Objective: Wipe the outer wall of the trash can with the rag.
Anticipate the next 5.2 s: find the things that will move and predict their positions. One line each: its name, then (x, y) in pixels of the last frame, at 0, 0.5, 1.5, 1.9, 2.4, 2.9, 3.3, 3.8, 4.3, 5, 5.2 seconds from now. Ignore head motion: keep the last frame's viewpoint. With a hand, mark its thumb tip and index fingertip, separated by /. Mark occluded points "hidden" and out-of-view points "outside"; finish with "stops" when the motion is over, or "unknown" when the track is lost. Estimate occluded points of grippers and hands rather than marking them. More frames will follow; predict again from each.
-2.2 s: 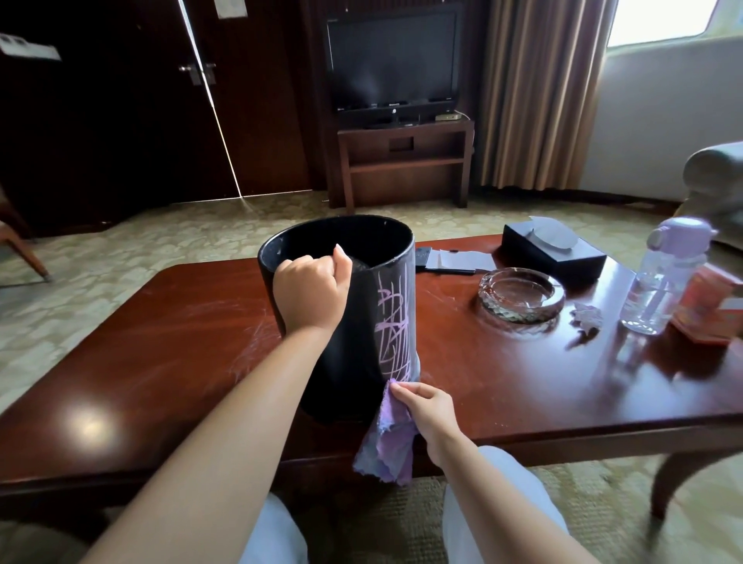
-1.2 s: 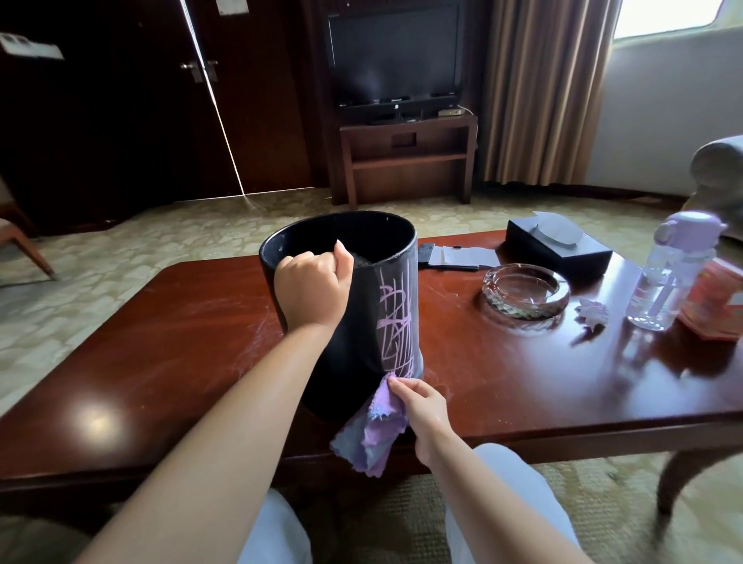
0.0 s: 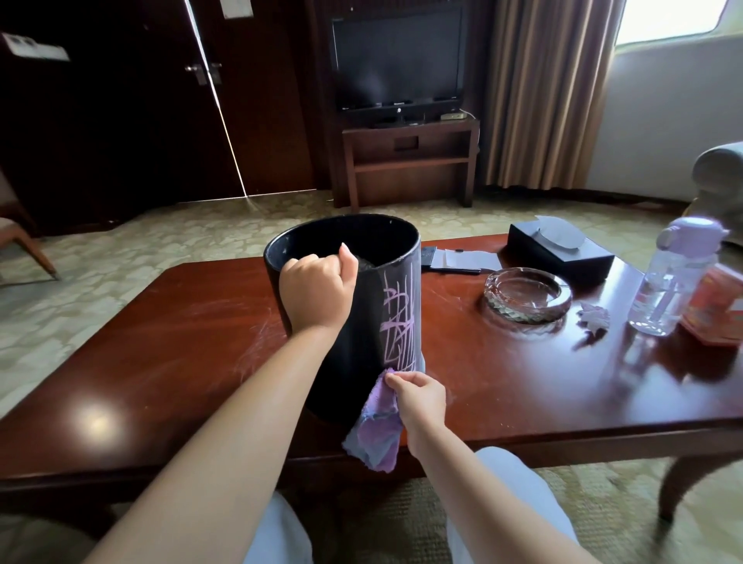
purple rag: (376, 427) (377, 409) (377, 381) (384, 365) (383, 359) (379, 350) (381, 357) (381, 342) (380, 301) (358, 306) (387, 303)
left hand: (338, 244)/(331, 284) (338, 245)/(331, 285) (337, 244)/(331, 285) (337, 244)/(330, 286) (337, 245)/(330, 285) (338, 245)/(332, 285) (339, 244)/(331, 286) (338, 244)/(330, 285) (328, 237)/(331, 282) (301, 230)/(328, 257) (327, 236)/(323, 271)
right hand: (386, 375)/(385, 378) (391, 359)/(386, 369) (386, 346)/(384, 350) (386, 343)/(387, 346) (389, 337)/(390, 337) (382, 331)/(382, 331) (386, 314)/(385, 321) (384, 301)/(385, 308) (385, 273)/(383, 272) (351, 271)/(350, 279) (390, 265)/(386, 257)

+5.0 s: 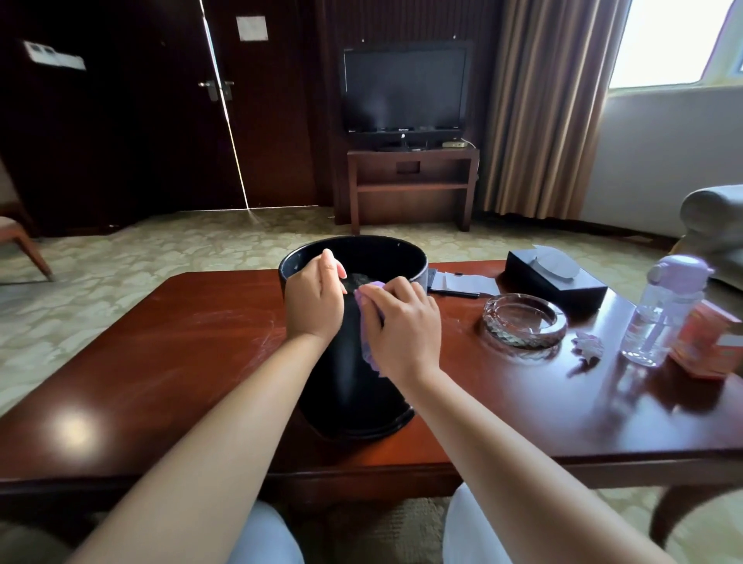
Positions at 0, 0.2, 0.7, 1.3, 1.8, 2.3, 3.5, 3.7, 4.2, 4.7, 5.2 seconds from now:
purple rag: (369, 324) (396, 322) (382, 363) (371, 426) (368, 452) (382, 453) (361, 469) (349, 468) (355, 461) (357, 452) (363, 447)
left hand: (321, 251)/(343, 277) (344, 257)/(338, 290) (355, 273)/(347, 300) (351, 276)/(347, 301) (347, 279)/(338, 302) (367, 276)/(360, 304) (336, 272)/(326, 301) stops
right hand: (365, 291)/(363, 298) (401, 287)/(397, 279) (404, 320)/(405, 312) (405, 392)/(405, 382) (404, 414)/(393, 418) (425, 412)/(416, 405) (386, 414)/(380, 410) (374, 413)/(368, 414) (384, 411)/(379, 415) (383, 401)/(378, 404) (380, 401)/(374, 403)

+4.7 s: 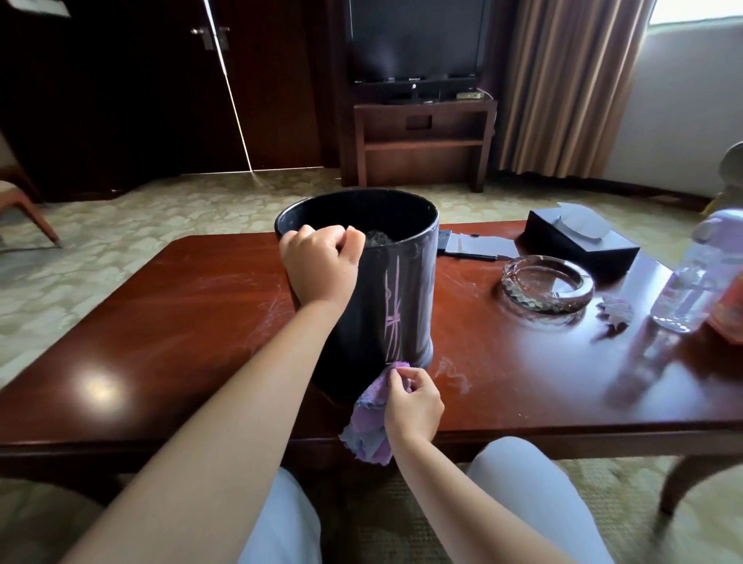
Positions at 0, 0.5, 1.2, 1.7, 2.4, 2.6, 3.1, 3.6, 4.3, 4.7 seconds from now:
purple rag: (370, 420) (376, 415) (375, 425) (380, 407) (378, 377) (378, 358) (378, 347) (380, 336) (384, 297) (379, 322)
left hand: (344, 227)/(337, 261) (345, 228)/(337, 262) (346, 227)/(336, 261) (346, 227)/(336, 261) (345, 226)/(337, 261) (344, 227)/(337, 262) (345, 227)/(338, 261) (344, 226)/(337, 260) (339, 219)/(342, 262) (328, 217)/(347, 256)
right hand: (397, 368)/(392, 371) (395, 369)/(388, 370) (384, 375)/(379, 376) (393, 361)/(389, 361) (386, 349)/(383, 346) (389, 341)/(386, 335) (385, 336)/(381, 329) (394, 321)/(387, 313) (398, 282)/(394, 272) (386, 307)/(382, 302)

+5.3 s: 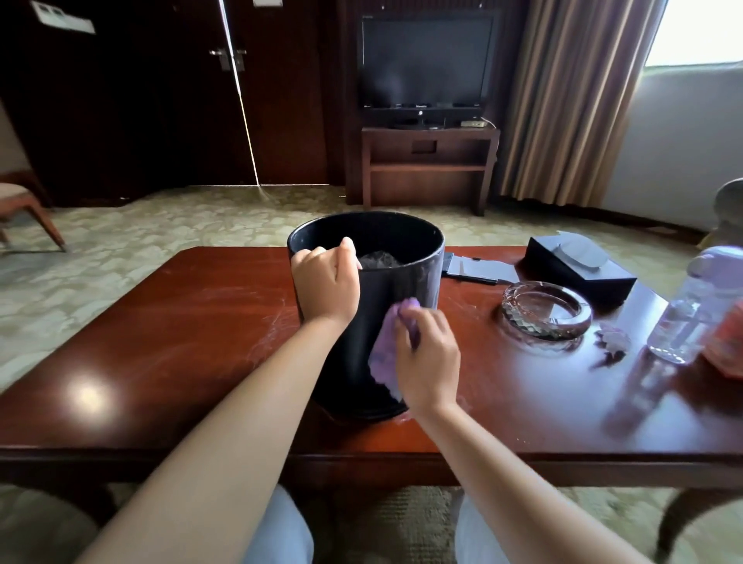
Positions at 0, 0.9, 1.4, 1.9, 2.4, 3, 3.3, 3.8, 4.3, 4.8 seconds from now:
purple rag: (387, 348) (362, 413) (403, 430) (433, 417) (433, 394) (438, 361) (460, 361) (457, 330) (391, 270) (381, 275)
left hand: (341, 237)/(359, 274) (343, 244)/(349, 278) (355, 249)/(334, 269) (362, 234)/(357, 268) (355, 234)/(337, 271) (359, 251)/(345, 287) (360, 250)/(339, 286) (373, 246)/(343, 279) (349, 238)/(327, 278) (346, 243)/(332, 282)
right hand: (401, 320)/(399, 317) (401, 395)/(407, 390) (444, 388)/(432, 375) (476, 379)/(464, 366) (476, 375)/(468, 351) (464, 341)/(466, 325) (470, 331)/(474, 338) (471, 310)/(469, 302) (406, 265)/(401, 260) (395, 265)/(390, 265)

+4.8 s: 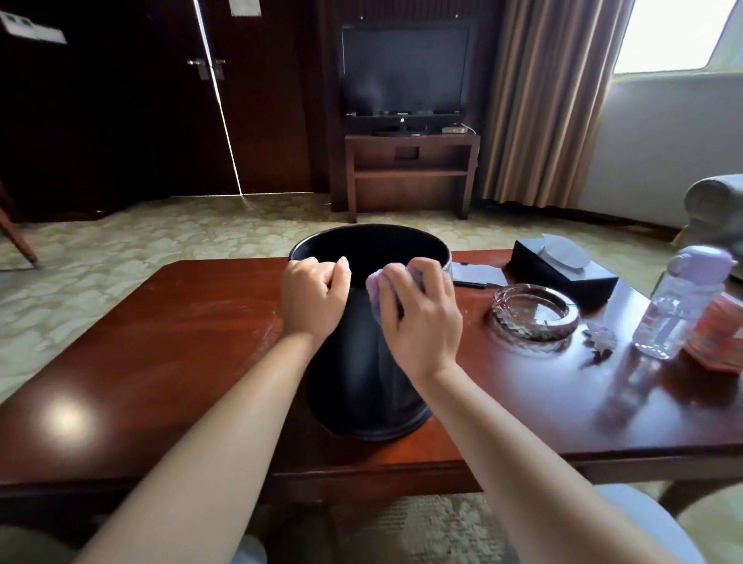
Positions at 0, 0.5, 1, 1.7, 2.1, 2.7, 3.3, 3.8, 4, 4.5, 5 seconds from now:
black trash can: (369, 331) (369, 331) (371, 333) (372, 330) (373, 330) (376, 330) (392, 324) (392, 324) (392, 324) (388, 325) (386, 324)
purple rag: (377, 287) (424, 293) (382, 341) (379, 425) (407, 421) (413, 430) (414, 421) (426, 372) (415, 427) (394, 436) (407, 441)
left hand: (341, 256)/(328, 296) (344, 260)/(325, 293) (344, 261)/(323, 293) (342, 263)/(322, 293) (342, 261)/(326, 293) (431, 250)/(415, 278) (416, 254)/(423, 277) (415, 248)/(424, 285) (414, 264)/(408, 286) (443, 266)/(425, 278) (447, 264)/(424, 276)
right hand: (391, 277)/(385, 277) (430, 282)/(431, 275) (394, 361)/(375, 327) (421, 405)/(424, 399) (445, 386)/(437, 379) (440, 398)/(426, 398) (451, 394)/(442, 385) (439, 362)/(449, 343) (445, 399)/(437, 398) (432, 417)/(422, 427) (431, 413)/(435, 409)

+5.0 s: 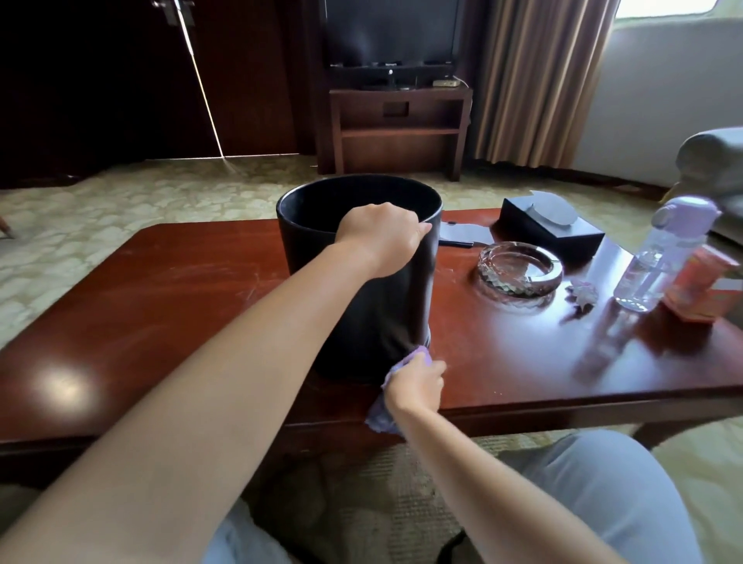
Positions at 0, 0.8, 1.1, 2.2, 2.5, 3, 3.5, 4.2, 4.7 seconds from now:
black trash can: (365, 278) (366, 278) (369, 278) (383, 275) (386, 276) (379, 277) stops
purple rag: (389, 393) (365, 412) (436, 374) (435, 385) (421, 387) (435, 384) (408, 398) (408, 363) (398, 360)
left hand: (427, 214)/(404, 229) (425, 214)/(404, 233) (426, 214)/(399, 243) (444, 246)/(386, 245) (462, 231)/(406, 243) (426, 209)/(390, 248) (408, 209)/(379, 250) (408, 215)/(372, 251) (401, 209)/(362, 251)
right hand: (413, 367)/(417, 363) (387, 379)/(409, 367) (429, 336)/(413, 351) (440, 359)/(433, 348) (436, 363)/(440, 346) (438, 361)/(433, 346) (416, 381)/(425, 362) (427, 351)/(440, 333) (432, 334)/(429, 333)

